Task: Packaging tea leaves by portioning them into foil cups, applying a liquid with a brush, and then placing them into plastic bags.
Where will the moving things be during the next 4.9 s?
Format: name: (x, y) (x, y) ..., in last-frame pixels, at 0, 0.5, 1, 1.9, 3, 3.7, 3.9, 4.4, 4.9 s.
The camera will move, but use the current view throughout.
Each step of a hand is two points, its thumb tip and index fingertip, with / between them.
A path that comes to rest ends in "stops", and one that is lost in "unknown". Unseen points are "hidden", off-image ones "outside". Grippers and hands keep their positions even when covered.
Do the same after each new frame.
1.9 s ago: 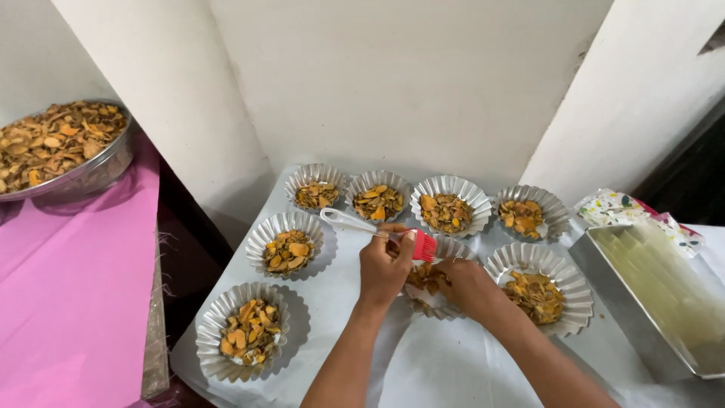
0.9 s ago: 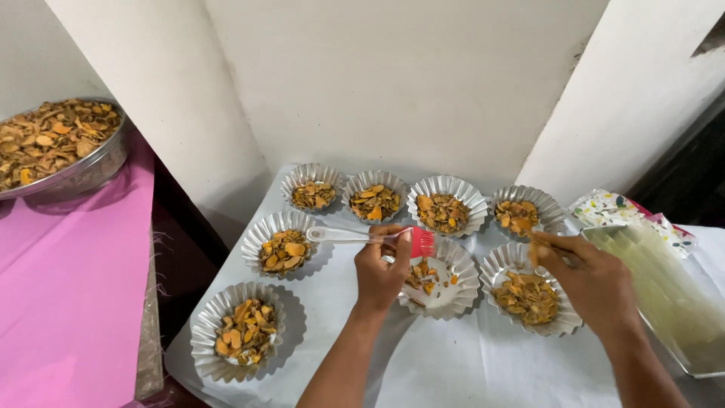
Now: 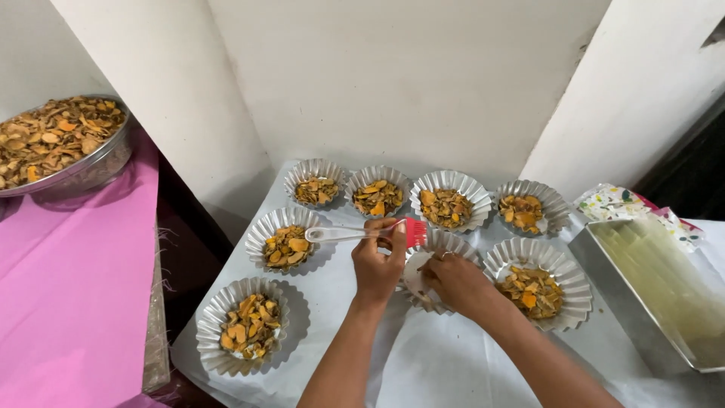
red silicone brush with clear handle: (369, 233) (381, 237) (374, 235) (404, 237) (368, 224) (367, 225) (389, 231) (374, 227) (366, 222)
left hand: (402, 228)/(396, 224) (413, 235)/(408, 230) (411, 233)/(407, 231) (427, 255)/(426, 257) (397, 222)/(390, 219) (401, 224)/(395, 220) (418, 230)/(416, 229) (408, 226)/(404, 225) (398, 223)/(394, 220)
right hand: (431, 284)/(432, 275) (451, 241)/(441, 240) (485, 244)/(471, 241) (510, 279)/(509, 265) (427, 273)/(429, 256) (434, 259)/(433, 253) (451, 237)/(447, 236) (489, 247)/(485, 244) (469, 260)/(467, 254)

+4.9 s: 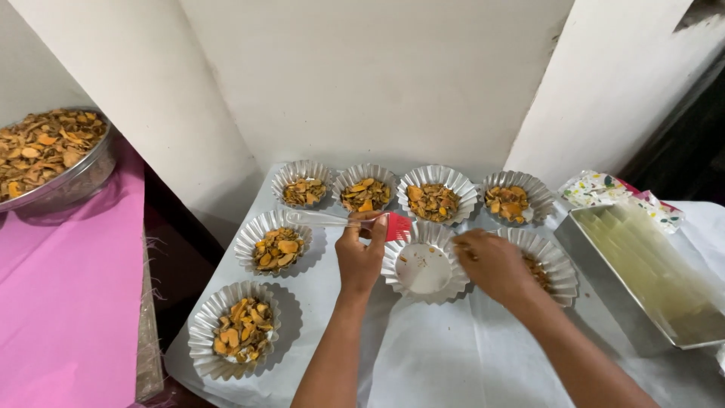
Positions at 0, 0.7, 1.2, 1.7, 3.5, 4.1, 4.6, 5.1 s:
red silicone brush with clear handle: (352, 222) (343, 223) (347, 222) (353, 225) (231, 254) (270, 248) stops
fluted foil cup: (425, 262) (425, 262) (425, 262) (425, 262) hidden outside stops
fluted foil cup: (532, 269) (532, 269) (532, 269) (532, 269) (532, 269) (532, 269) (497, 279) (450, 271)
clear plastic bag: hidden hidden hidden hidden hidden hidden (651, 269) (683, 240)
left hand: (384, 222)/(380, 219) (378, 220)/(374, 217) (386, 220)/(384, 218) (384, 224)/(381, 220) (262, 229)/(245, 222) (354, 232)/(352, 217) (455, 303)/(468, 291) (409, 296)/(418, 288)
right hand: (458, 254)/(455, 248) (405, 275)/(407, 268) (471, 224)/(479, 220) (530, 269)/(523, 265) unknown

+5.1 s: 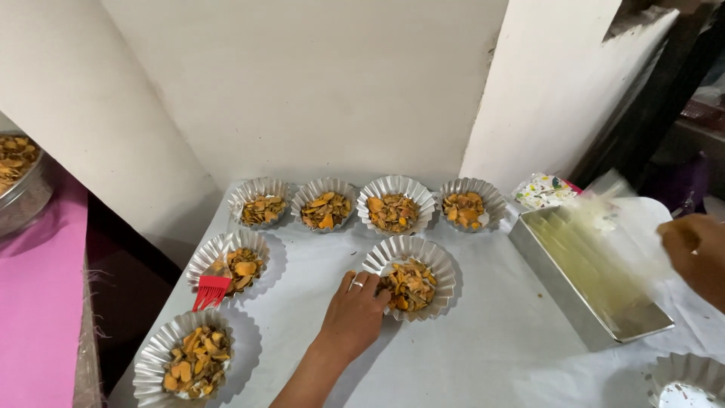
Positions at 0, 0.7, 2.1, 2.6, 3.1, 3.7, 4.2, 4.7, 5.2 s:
clear plastic bag: (617, 232) (461, 245) (447, 287) (452, 285) (451, 295) (472, 274) (463, 277) (465, 282) (461, 284)
bunch of dried orange-brown tea pieces: (408, 284) (408, 284) (408, 284) (408, 284) (408, 284) (408, 284) (419, 287) (426, 290) (431, 293)
left hand: (372, 306)/(382, 297) (437, 259)/(430, 230) (433, 292)/(443, 286) (460, 310)/(456, 281) (433, 291)/(454, 281) (404, 261)/(411, 244) (413, 308)/(414, 277) (406, 299)/(417, 278) (409, 279)/(417, 261)
right hand: (663, 230)/(662, 236) (493, 264)/(506, 222) (440, 314)/(444, 247) (426, 329)/(436, 251) (425, 319)/(436, 261) (455, 292)/(466, 239) (444, 303)/(444, 247) (451, 307)/(445, 253) (445, 305)/(443, 249)

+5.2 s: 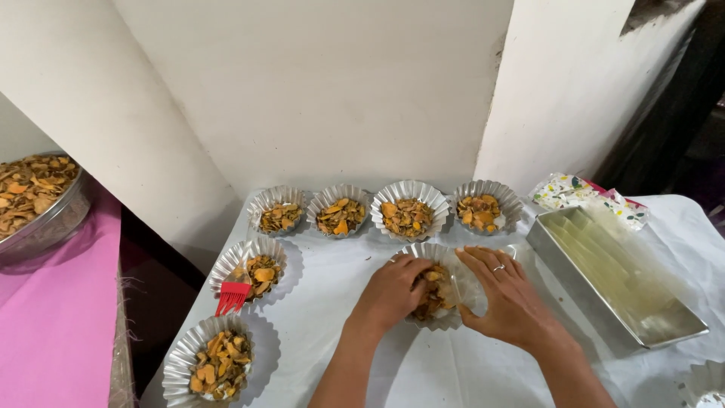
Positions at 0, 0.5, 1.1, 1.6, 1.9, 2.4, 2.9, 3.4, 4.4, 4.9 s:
clear plastic bag: (476, 286) (472, 284) (481, 270) (484, 281) (475, 285) (472, 287) (468, 282) (468, 278) (467, 284) (463, 280)
bunch of dried orange-brown tea pieces: (434, 290) (444, 286) (437, 290) (437, 292) (436, 291) (442, 286) (446, 278) (454, 277) (428, 289) (426, 285)
left hand: (423, 281)/(431, 263) (435, 275)/(448, 261) (435, 297)/(433, 264) (448, 302)/(444, 278) (437, 297)/(441, 280) (440, 289)/(446, 267) (442, 270)/(447, 267) (441, 271)/(454, 264) (422, 309)/(426, 280) (417, 290)/(427, 272)
right hand: (460, 307)/(456, 251) (450, 304)/(459, 245) (469, 294)/(480, 236) (472, 310)/(471, 243) (469, 312)/(461, 248) (464, 312)/(459, 249) (453, 305)/(459, 245) (452, 300)/(462, 243) (457, 302)/(458, 240) (456, 309)/(452, 246)

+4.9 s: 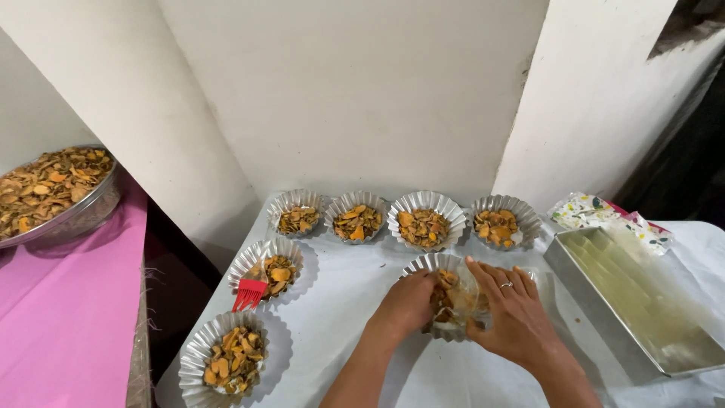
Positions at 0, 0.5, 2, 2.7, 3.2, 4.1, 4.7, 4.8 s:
clear plastic bag: (477, 296) (474, 297) (458, 288) (507, 269) (507, 287) (475, 302) (468, 296) (467, 295)
bunch of dried orange-brown tea pieces: (446, 297) (463, 293) (453, 292) (505, 272) (509, 292) (478, 308) (470, 306) (469, 305)
left hand: (430, 302)/(441, 286) (455, 275)/(457, 267) (431, 264)/(412, 236) (449, 269)/(452, 251) (445, 317)/(452, 288) (456, 295)/(456, 287) (430, 295)/(448, 272) (443, 283)/(446, 274)
right hand: (468, 325)/(468, 261) (459, 316)/(474, 255) (443, 322)/(463, 258) (488, 294)/(548, 240) (489, 311)/(508, 244) (463, 327)/(465, 263) (450, 321)/(472, 256) (450, 320)/(473, 257)

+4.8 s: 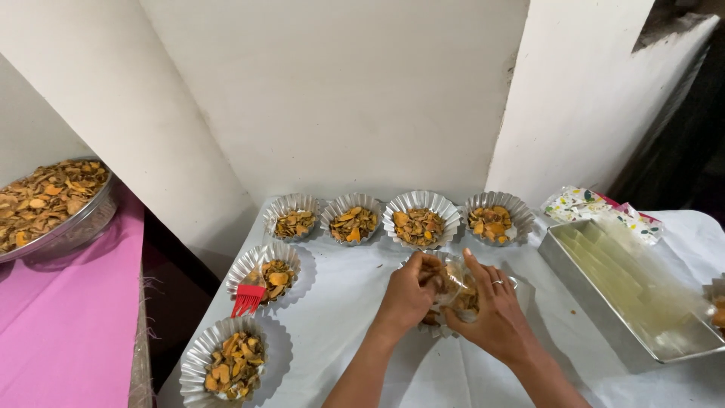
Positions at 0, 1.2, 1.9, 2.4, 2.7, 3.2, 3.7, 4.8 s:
clear plastic bag: (462, 289) (473, 286) (471, 286) (507, 271) (494, 275) (478, 296) (479, 297) (468, 292)
bunch of dried orange-brown tea pieces: (464, 299) (478, 294) (482, 298) (514, 284) (501, 285) (489, 304) (488, 303) (473, 298)
left hand: (438, 278)/(441, 269) (472, 300)/(466, 288) (475, 309)/(470, 284) (451, 284)/(455, 271) (437, 312)/(439, 307) (431, 331)/(439, 309) (424, 297)/(435, 289) (450, 273)/(448, 274)
right hand: (447, 315)/(467, 251) (455, 307)/(498, 253) (463, 306)/(487, 252) (480, 293)/(523, 235) (472, 295)/(509, 237) (466, 325)/(467, 261) (464, 326)/(475, 256) (450, 315)/(471, 253)

